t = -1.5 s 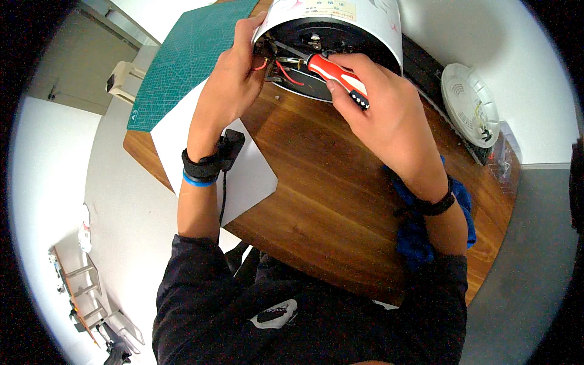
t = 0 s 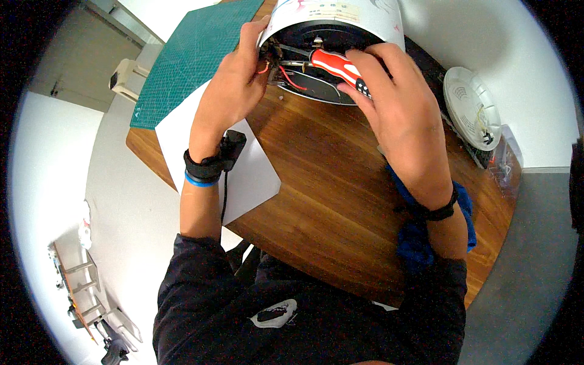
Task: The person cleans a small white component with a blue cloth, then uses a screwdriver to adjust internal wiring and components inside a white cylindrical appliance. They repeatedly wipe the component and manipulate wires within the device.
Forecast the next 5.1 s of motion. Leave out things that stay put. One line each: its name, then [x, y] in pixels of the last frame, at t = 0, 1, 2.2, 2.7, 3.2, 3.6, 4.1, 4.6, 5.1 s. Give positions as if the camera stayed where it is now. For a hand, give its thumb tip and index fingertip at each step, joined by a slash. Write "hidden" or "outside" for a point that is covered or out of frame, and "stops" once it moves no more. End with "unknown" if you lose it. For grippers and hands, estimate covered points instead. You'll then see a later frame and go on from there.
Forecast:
red and white flag-pattern screwdriver: [329, 62] [319, 66] [313, 64] [317, 66] [317, 66] [318, 68] [315, 67] [312, 74] [311, 69]
left hand: [264, 63]/[268, 20] [257, 63]/[260, 19] [260, 62]/[260, 22] stops
right hand: [351, 85]/[346, 53] [341, 105]/[342, 61] [349, 93]/[306, 66] [342, 109]/[315, 77] [344, 100]/[318, 65] [346, 101]/[338, 58] [339, 103]/[332, 69] [334, 121]/[319, 74] [349, 112]/[323, 73]

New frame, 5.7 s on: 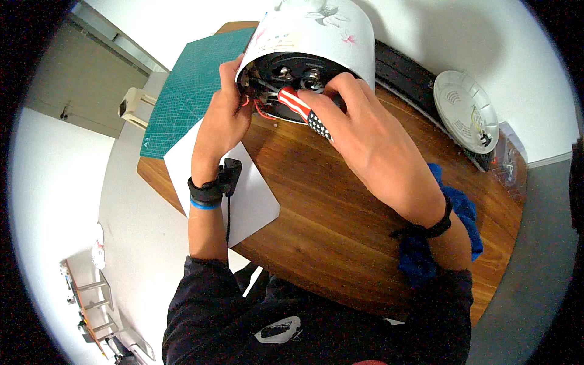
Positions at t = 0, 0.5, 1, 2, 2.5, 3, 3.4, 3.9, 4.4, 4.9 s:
white cylindrical appliance: [308, 57] [306, 57] [308, 56] [308, 52] [295, 52] [290, 58] stops
red and white flag-pattern screwdriver: [292, 100] [294, 101] [292, 103] [296, 106] [298, 121] [309, 148] [316, 149] stops
left hand: [249, 96]/[243, 58] [247, 99]/[242, 65] [250, 96]/[244, 66] [246, 93]/[249, 83] [243, 95]/[242, 85] [241, 90]/[241, 85] [243, 93]/[241, 83] [244, 95]/[241, 76] stops
right hand: [331, 123]/[295, 91] [323, 134]/[301, 109] [340, 127]/[302, 105] [325, 137]/[315, 128] [333, 152]/[325, 143] [346, 157]/[330, 154] [338, 147]/[328, 138] [334, 93]/[325, 47] [335, 96]/[321, 44] [340, 94]/[322, 49]

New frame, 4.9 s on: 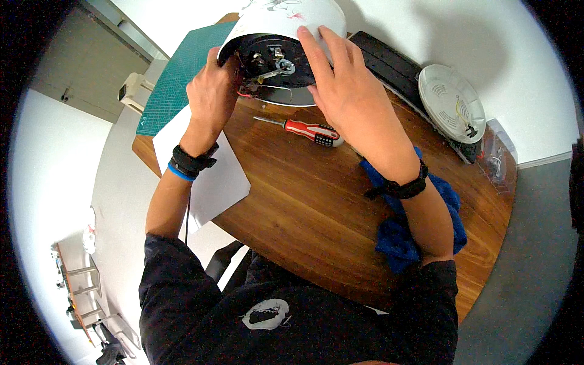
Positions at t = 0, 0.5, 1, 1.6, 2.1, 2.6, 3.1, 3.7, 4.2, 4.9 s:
white cylindrical appliance: [283, 44] [282, 45] [279, 37] [279, 37] [290, 37] [291, 36] [279, 48] [308, 49] [302, 50] [324, 52]
red and white flag-pattern screwdriver: [299, 128] [299, 128] [299, 128] [299, 128] [299, 128] [299, 128] [299, 128] [313, 138] [355, 105] [350, 93]
left hand: [234, 73]/[234, 60] [241, 76]/[240, 68] [275, 88]/[272, 68] [281, 102]/[287, 84] [297, 109]/[308, 93] [307, 110]/[314, 95] [267, 43]/[272, 7] [311, 27]/[342, 8] [256, 69]/[245, 34] [276, 66]/[266, 30]
right hand: [322, 75]/[305, 33] [322, 77]/[305, 33] [300, 103]/[272, 72] [326, 100]/[327, 90] [496, 120]/[497, 114] [502, 142]/[503, 137] [365, 150]/[364, 134] [338, 154]/[334, 131] [368, 118]/[376, 101] [361, 102]/[377, 90]

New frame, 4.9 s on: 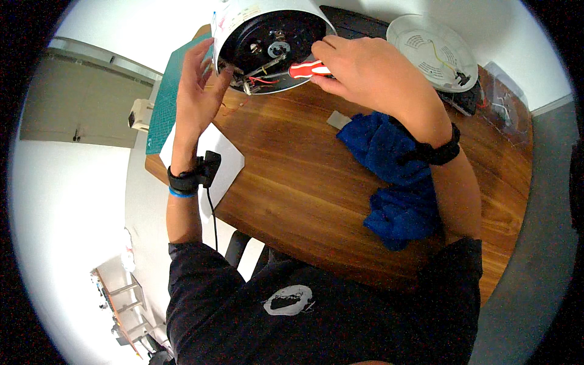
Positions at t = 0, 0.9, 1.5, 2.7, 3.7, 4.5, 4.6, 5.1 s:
white cylindrical appliance: [273, 39] [262, 40] [268, 36] [282, 46] [278, 53] [279, 57] [277, 58] [274, 54]
red and white flag-pattern screwdriver: [305, 69] [285, 73] [279, 65] [289, 69] [294, 76] [299, 88] [299, 87] [292, 74]
left hand: [231, 67]/[213, 39] [211, 68]/[202, 36] [207, 62]/[212, 48] [239, 95]/[206, 51] [250, 106]/[210, 59] [239, 90]/[206, 52] [238, 89]/[206, 51] [236, 92]/[230, 77]
right hand: [316, 76]/[331, 59] [303, 83]/[306, 62] [304, 72]/[299, 53] [324, 73]/[310, 47] [332, 85]/[308, 59] [349, 101]/[315, 74] [349, 99]/[316, 73] [346, 74]/[309, 53]

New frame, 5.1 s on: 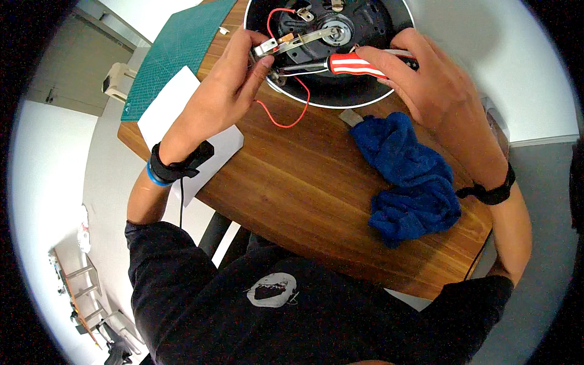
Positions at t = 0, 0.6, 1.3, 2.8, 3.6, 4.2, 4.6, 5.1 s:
white cylindrical appliance: [328, 38] [334, 46] [335, 45] [335, 46] [337, 46] stops
red and white flag-pattern screwdriver: [348, 64] [345, 67] [348, 72] [346, 66] [349, 66] [348, 68] [347, 72] [349, 76]
left hand: [270, 63]/[267, 46] [271, 67]/[269, 49] [272, 67]/[271, 47] [275, 69]/[272, 50] [276, 67]/[274, 49] [279, 74]/[277, 48] [278, 73]/[280, 31] [275, 71]/[278, 30]
right hand: [391, 79]/[368, 50] [390, 81]/[364, 56] [383, 87]/[361, 53] [393, 71]/[349, 39] [399, 78]/[368, 49] [390, 79]/[371, 51] [385, 83]/[367, 53] [373, 93]/[372, 67]

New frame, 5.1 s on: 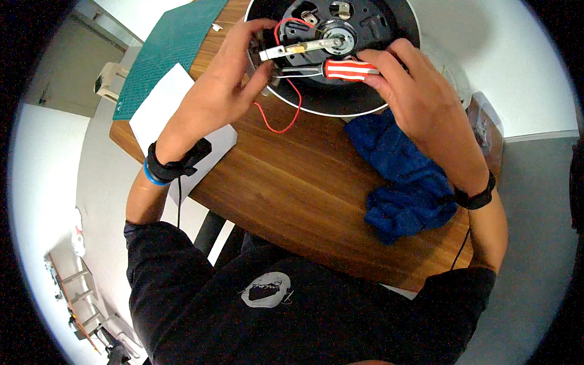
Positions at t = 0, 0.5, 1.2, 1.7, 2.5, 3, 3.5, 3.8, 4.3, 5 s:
red and white flag-pattern screwdriver: [344, 69] [338, 67] [336, 71] [340, 73] [338, 75] [342, 78] [347, 77] [352, 77] [385, 127] [333, 138]
left hand: [268, 65]/[272, 24] [260, 61]/[265, 30] [260, 66]/[266, 29] [264, 66]/[270, 31] [265, 68]/[269, 36] [261, 67]/[266, 39] [262, 64]/[265, 37] [264, 64]/[267, 36] stops
right hand: [368, 86]/[367, 60] [378, 84]/[363, 54] [377, 92]/[355, 61] [377, 83]/[357, 63] [380, 82]/[354, 59] [385, 87]/[361, 62] [388, 91]/[367, 64] [389, 98]/[368, 63] [408, 134]/[403, 110] [359, 155]/[350, 144]

